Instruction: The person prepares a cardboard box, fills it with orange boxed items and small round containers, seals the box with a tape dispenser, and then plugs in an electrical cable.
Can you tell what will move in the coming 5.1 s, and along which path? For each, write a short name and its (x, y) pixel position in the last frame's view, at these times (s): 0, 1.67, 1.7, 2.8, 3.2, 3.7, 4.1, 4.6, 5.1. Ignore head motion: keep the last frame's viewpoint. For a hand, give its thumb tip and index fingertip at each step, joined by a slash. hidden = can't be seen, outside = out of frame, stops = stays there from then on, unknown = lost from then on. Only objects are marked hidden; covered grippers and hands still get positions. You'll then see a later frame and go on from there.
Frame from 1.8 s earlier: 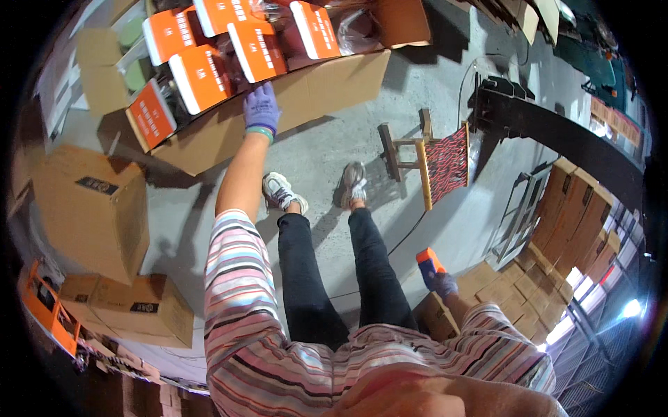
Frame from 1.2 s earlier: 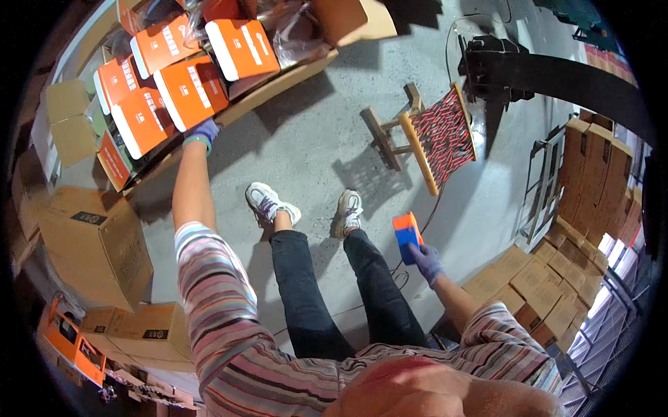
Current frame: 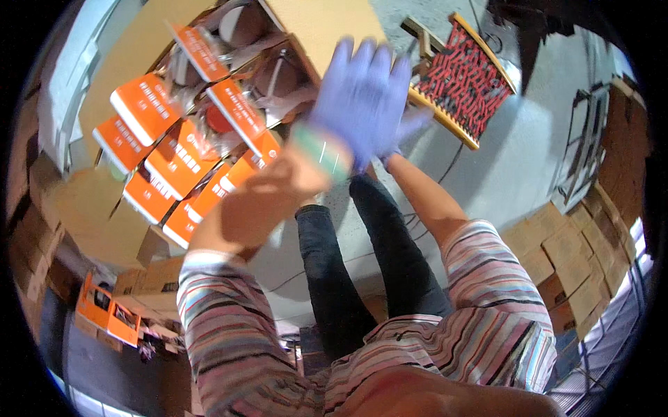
large cardboard box: (214, 120) (201, 144) (195, 148) (172, 200) (176, 176) (157, 185) (146, 214) (180, 203) (177, 221)
blue and orange tape dispenser: hidden hidden hidden (243, 65) (239, 58) (241, 70) (247, 56) (244, 36) (237, 39)
left hand: (422, 112)/(402, 62) (260, 147)/(256, 106) (258, 147)/(253, 107) (203, 196)/(182, 185) (123, 168)/(113, 175) (131, 171)/(117, 179) (179, 248)/(187, 235) (197, 235)/(207, 226) (207, 268)/(197, 260)
right hand: (367, 133)/(369, 134) (381, 136)/(383, 122) (377, 140)/(384, 123) (250, 89)/(256, 60) (237, 87)/(248, 50) (239, 100)/(251, 62) (247, 82)/(250, 48) (246, 64)/(245, 28) (245, 64)/(240, 32)

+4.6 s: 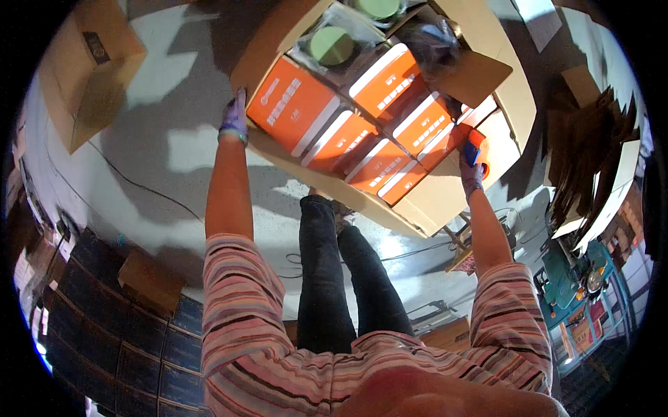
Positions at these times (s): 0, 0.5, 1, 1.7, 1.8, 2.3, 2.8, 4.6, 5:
large cardboard box: (381, 115) (399, 141) (430, 143) (485, 184) (497, 189) (429, 149) (460, 170) (387, 173) (455, 167)
blue and orange tape dispenser: (475, 151) (476, 149) (472, 150) (486, 166) stops
left hand: (240, 89)/(243, 94) (260, 151)/(266, 128) (428, 102)/(438, 54) (341, 79)/(341, 29) (363, 80)/(356, 35) (377, 100)/(387, 75) (369, 125)/(376, 91) (258, 198)/(265, 181) (338, 152)/(301, 136)
right hand: (459, 154)/(478, 149) (461, 156)/(478, 149) (456, 157)/(473, 157) (434, 104)/(460, 85) (393, 83)/(411, 59) (423, 97)/(432, 80) (343, 165)/(348, 140) (411, 173)/(411, 149) (399, 161)/(391, 151)

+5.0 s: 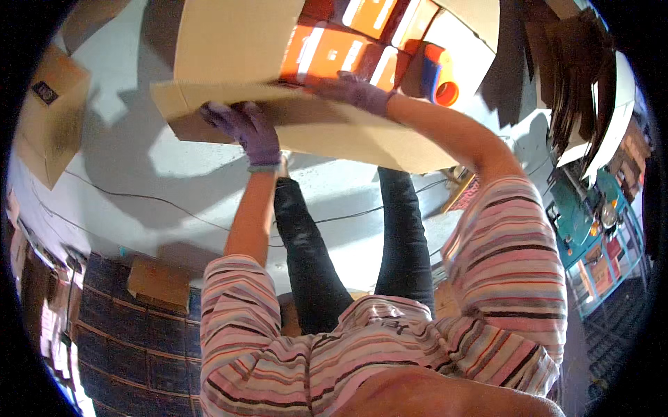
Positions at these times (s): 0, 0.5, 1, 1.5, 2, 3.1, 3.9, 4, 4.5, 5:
large cardboard box: (329, 68) (377, 43) (377, 45) (368, 59) (323, 59) (230, 81) (230, 81) (230, 81) (230, 81) (281, 62)
blue and orange tape dispenser: (437, 75) (415, 66) (479, 37) (495, 35) (403, 22) (240, 49) (275, 56) (269, 56) (229, 59) (224, 60)
left hand: (240, 111)/(203, 111) (254, 74)/(225, 82) (323, 84)/(319, 57) (336, 72)/(323, 51) (252, 63)/(229, 61) (212, 48)/(197, 40) (231, 53)/(235, 46) (224, 48)/(223, 47) (161, 55)/(154, 56) (170, 45)/(153, 51)
right hand: (330, 101)/(317, 93) (404, 98)/(414, 85) (487, 32)/(480, 37) (494, 61)/(508, 43) (424, 46)/(419, 42) (272, 35)/(275, 25) (294, 62)/(290, 54) (288, 61)/(285, 51) (245, 57)/(254, 49) (232, 60)/(243, 54)

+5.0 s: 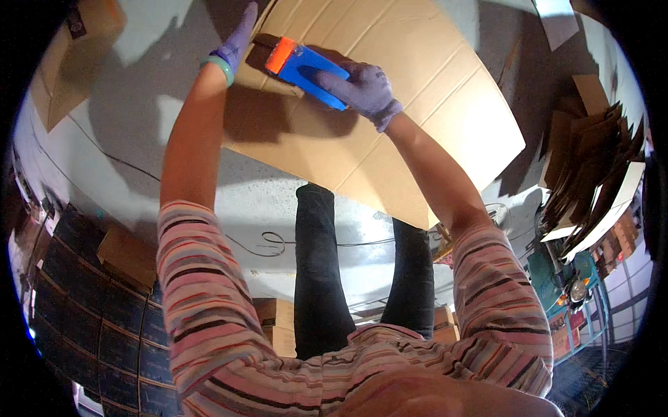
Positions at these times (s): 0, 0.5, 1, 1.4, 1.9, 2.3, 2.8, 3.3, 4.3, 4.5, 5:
large cardboard box: (365, 104) (437, 135) (422, 133) (422, 133) (422, 133) (394, 123) (478, 22) stops
blue and orange tape dispenser: (307, 73) (446, 182) (467, 199) (456, 182) (427, 197) (409, 284) (396, 287) (437, 268) hidden hidden hidden
left hand: (239, 18)/(215, 16) (384, 106)/(409, 63) (414, 170)/(447, 138) (445, 198)/(457, 179) (451, 201)/(466, 186) (229, 66)/(216, 39) (203, 196)/(197, 185) (351, 161)/(343, 148) (563, 51)/(535, 37) (582, 25)/(554, 11) (539, 194)/(521, 192)
right hand: (320, 80)/(324, 72) (469, 203)/(465, 188) (483, 212)/(482, 203) (469, 195)/(467, 189) (438, 201)/(440, 205) (419, 282)/(425, 287) (402, 292)/(404, 296) (439, 270)/(435, 268) unknown

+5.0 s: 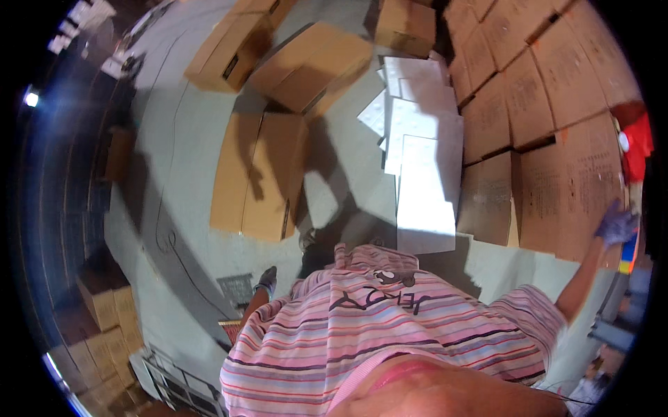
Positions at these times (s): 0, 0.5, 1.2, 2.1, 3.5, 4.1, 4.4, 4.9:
large cardboard box: (259, 175) (259, 175) (252, 179) (237, 158) (200, 138) (207, 96) (251, 47) (272, 21)
blue and orange tape dispenser: (628, 250) (630, 234) stops
left hand: (279, 268)/(277, 270) (238, 254)/(234, 255) (219, 227)/(222, 235) (198, 148)/(205, 145) (156, 144)/(165, 141) (157, 118)/(162, 113) (189, 79)/(194, 81) (201, 76)/(198, 73)
right hand: (616, 201)/(629, 205) (331, 234)/(336, 217) (295, 233)/(304, 236) (299, 147)/(296, 140) (278, 153)/(276, 149) (297, 127)/(299, 127) (321, 82)/(319, 84) (352, 99)/(362, 100)

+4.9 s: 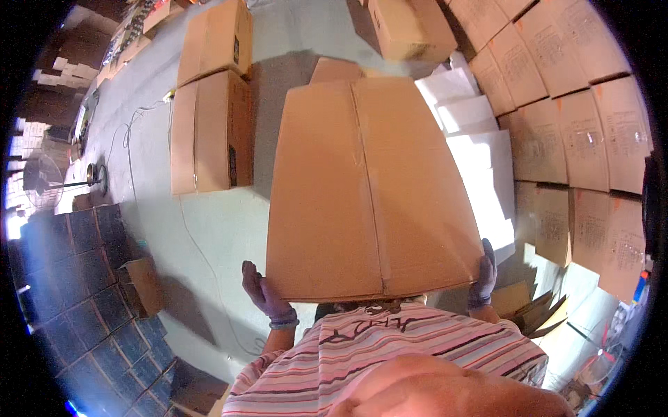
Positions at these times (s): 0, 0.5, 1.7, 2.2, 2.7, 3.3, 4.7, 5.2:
large cardboard box: (371, 190) (368, 213) (332, 90) (323, 97) (309, 74) (314, 32) (265, 36) (265, 36)
left hand: (265, 281)/(250, 270) (302, 307)/(312, 301) (278, 183)/(283, 187) (286, 196)/(290, 202) (287, 185)/(292, 182) (298, 110)/(304, 113) (115, 249)/(118, 248) (91, 197)/(93, 195)
right hand: (486, 262)/(486, 246) (443, 298)/(433, 293) (428, 144)/(420, 141) (430, 157)/(426, 156) (435, 126)/(426, 129) (391, 63)/(417, 63) (151, 170)/(158, 170) (163, 158)/(166, 155)

